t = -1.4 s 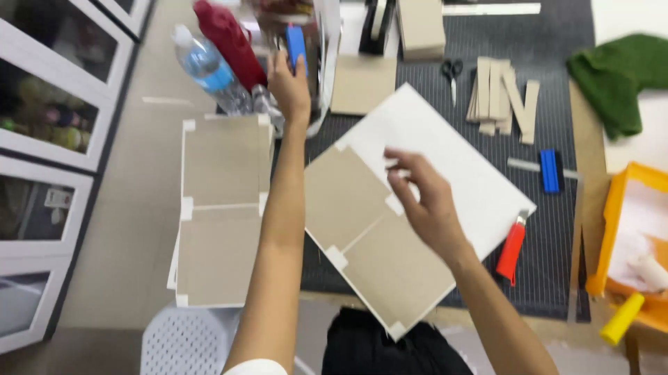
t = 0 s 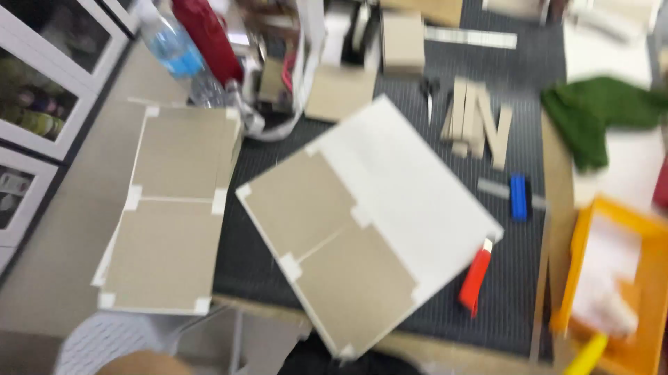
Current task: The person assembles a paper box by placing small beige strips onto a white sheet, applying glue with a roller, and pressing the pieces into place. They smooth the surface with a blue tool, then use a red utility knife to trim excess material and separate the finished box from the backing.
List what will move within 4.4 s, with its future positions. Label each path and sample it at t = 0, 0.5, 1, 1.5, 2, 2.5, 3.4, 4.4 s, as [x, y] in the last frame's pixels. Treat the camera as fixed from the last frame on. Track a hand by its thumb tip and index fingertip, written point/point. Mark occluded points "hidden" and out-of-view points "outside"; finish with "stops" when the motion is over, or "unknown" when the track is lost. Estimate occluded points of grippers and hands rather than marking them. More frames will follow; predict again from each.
red utility knife: [476, 277] [476, 277] [476, 277] [465, 225] [326, 135] [312, 139] [335, 205] [359, 230]
beige two-panel cardboard cover with white backing: [326, 246] [326, 246] [326, 246] [321, 213] [317, 229] stops
white paper sheet: [412, 187] [412, 187] [412, 187] [401, 158] [396, 170] [385, 170] [374, 178] [374, 178]

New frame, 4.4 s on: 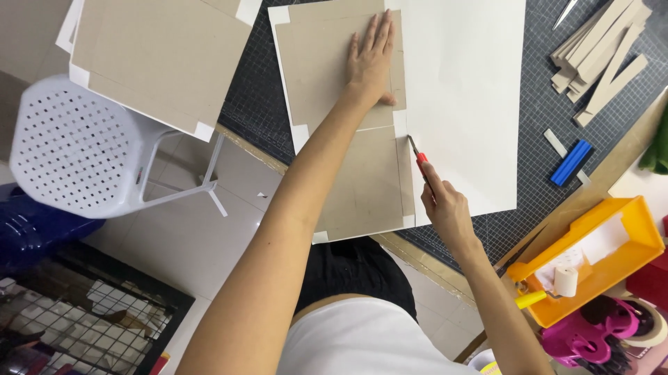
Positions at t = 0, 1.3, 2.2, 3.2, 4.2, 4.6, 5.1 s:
red utility knife: [425, 169] outside outside [530, 196] [406, 249] [369, 233] [367, 235]
beige two-panel cardboard cover with white backing: [350, 130] [343, 133] [344, 139] [347, 134] outside outside outside
white paper sheet: [463, 106] [463, 106] [463, 106] [472, 136] [449, 174] [425, 166] [410, 146]
left hand: [393, 105]/[392, 20] [402, 96]/[405, 61] [401, 98]/[405, 71] [311, 164]/[302, 150] outside outside [243, 58]/[252, 33]
right hand: [428, 187]/[427, 161] outside outside [517, 174]/[524, 173] [424, 222]/[428, 233] [390, 209]/[396, 218] [361, 201]/[361, 214]

